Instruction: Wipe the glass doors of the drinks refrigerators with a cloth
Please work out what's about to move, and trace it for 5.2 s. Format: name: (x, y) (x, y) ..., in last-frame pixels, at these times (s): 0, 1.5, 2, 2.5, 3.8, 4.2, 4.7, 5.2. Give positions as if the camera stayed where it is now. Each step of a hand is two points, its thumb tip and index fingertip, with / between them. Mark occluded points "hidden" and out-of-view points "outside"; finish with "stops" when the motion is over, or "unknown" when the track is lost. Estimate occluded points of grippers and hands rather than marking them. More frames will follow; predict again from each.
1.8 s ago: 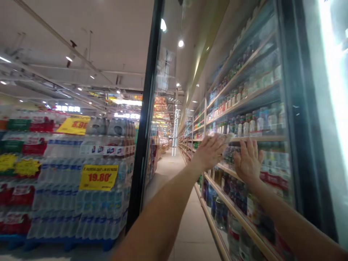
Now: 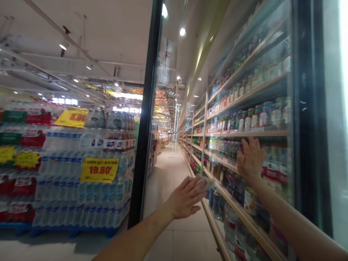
white wiping cloth: (204, 185) (186, 159) (218, 188) (230, 183) (302, 214) (251, 152) (230, 192) (204, 225)
left hand: (197, 197)/(202, 181) (187, 186)/(196, 177) (210, 198)/(220, 194) (223, 184)/(235, 180) (296, 229)/(306, 224) (249, 180)/(256, 170) (222, 203)/(232, 197) (191, 224)/(200, 223)
right hand: (239, 152)/(242, 139) (230, 201)/(226, 184) (249, 225)/(247, 207) (283, 210)/(285, 193) (327, 212)/(335, 193) (300, 201)/(303, 184) (259, 191)/(264, 175) (239, 206)/(238, 189)

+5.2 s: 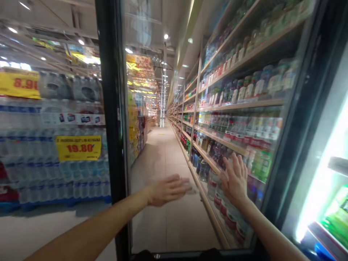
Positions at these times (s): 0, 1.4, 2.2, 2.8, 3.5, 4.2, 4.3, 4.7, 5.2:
white wiping cloth: (189, 188) (161, 146) (166, 179) (211, 179) (244, 186) (203, 190) (231, 182) (211, 178) (223, 170)
left hand: (176, 189)/(186, 187) (153, 162)/(151, 147) (152, 190)/(143, 175) (154, 193)/(147, 179) (157, 194)/(150, 180) (158, 193)/(150, 180) (158, 194)/(151, 180) (156, 195)/(151, 182) (150, 196)/(147, 181)
right hand: (222, 170)/(224, 156) (157, 178)/(150, 161) (173, 198)/(166, 187) (202, 190)/(202, 181) (222, 198)/(224, 186) (212, 206)/(206, 192) (224, 198)/(224, 185) (212, 194)/(208, 181) (204, 189)/(207, 176)

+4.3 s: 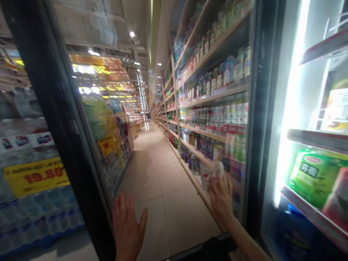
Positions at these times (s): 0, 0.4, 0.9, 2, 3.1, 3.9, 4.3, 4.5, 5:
white wiping cloth: (216, 173) (197, 174) (205, 163) (178, 167) (206, 157) (190, 161) (179, 160) (219, 145) (227, 147)
left hand: (145, 205)/(132, 194) (142, 208)/(132, 196) (135, 211)/(128, 196) (120, 220)/(110, 204) (140, 191)/(121, 179) (144, 180)/(126, 166) (142, 180)/(126, 166) (143, 181)/(127, 167) (143, 182)/(128, 170)
right hand: (212, 189)/(210, 177) (200, 190)/(194, 178) (192, 186)/(191, 173) (167, 192)/(163, 177) (206, 175)/(201, 164) (199, 175)/(193, 165) (191, 175)/(184, 164) (205, 165)/(204, 153) (208, 162)/(210, 149)

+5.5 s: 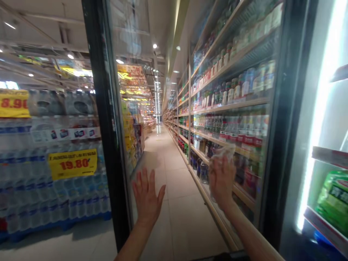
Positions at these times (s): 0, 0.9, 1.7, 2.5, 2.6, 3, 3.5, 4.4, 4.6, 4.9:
white wiping cloth: (223, 154) (250, 141) (182, 139) (137, 115) (128, 123) (207, 125) (210, 140) (200, 131) (266, 114) (207, 113)
left hand: (162, 185)/(153, 172) (156, 178)/(146, 163) (130, 185)/(121, 170) (128, 163)/(118, 146) (131, 160)/(121, 143) (153, 147)/(142, 132) (157, 147)/(144, 131) (157, 140)/(148, 124) (155, 134)/(143, 118) (154, 136)/(144, 119)
right hand: (212, 174)/(210, 161) (234, 151)/(235, 140) (172, 167)/(166, 158) (134, 145)/(128, 136) (137, 147)/(130, 139) (202, 146)/(198, 136) (221, 152)/(214, 144) (208, 142)/(202, 135) (244, 123)/(244, 112) (214, 129)/(208, 121)

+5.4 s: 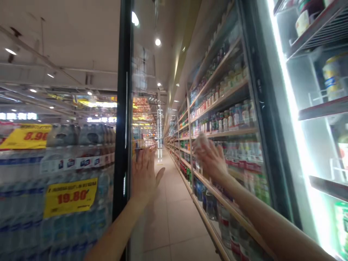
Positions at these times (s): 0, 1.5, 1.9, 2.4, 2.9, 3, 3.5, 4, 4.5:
white wiping cloth: (201, 143) (220, 106) (202, 109) (131, 132) (163, 105) (202, 102) (243, 110) (256, 126) (242, 133)
left hand: (162, 166)/(154, 151) (159, 148)/(153, 134) (146, 144)/(141, 129) (118, 145)/(110, 130) (138, 137)/(133, 122) (144, 137)/(138, 122) (161, 133)/(148, 120) (172, 148)/(162, 131) (178, 160)/(168, 143)
right hand: (203, 157)/(198, 150) (207, 123)/(204, 116) (187, 125)/(186, 117) (140, 150)/(133, 144) (168, 119)/(165, 113) (192, 114)/(192, 107) (228, 118)/(227, 112) (235, 132)/(235, 124) (228, 149)/(227, 139)

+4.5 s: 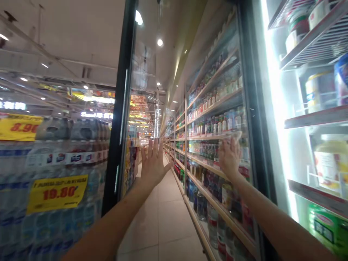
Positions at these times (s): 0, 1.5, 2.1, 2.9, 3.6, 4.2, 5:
white wiping cloth: (233, 138) (216, 162) (226, 172) (250, 182) (190, 182) (184, 174) (154, 145)
left hand: (171, 161)/(162, 143) (166, 189)/(163, 172) (165, 195)/(163, 178) (163, 201)/(162, 184) (162, 206)/(162, 188) (192, 187)/(188, 170) (163, 162)/(165, 150)
right hand: (219, 152)/(218, 143) (213, 181)/(209, 172) (213, 184)/(211, 173) (230, 190)/(232, 176) (195, 197)/(189, 189) (199, 194)/(193, 182) (209, 182)/(210, 169)

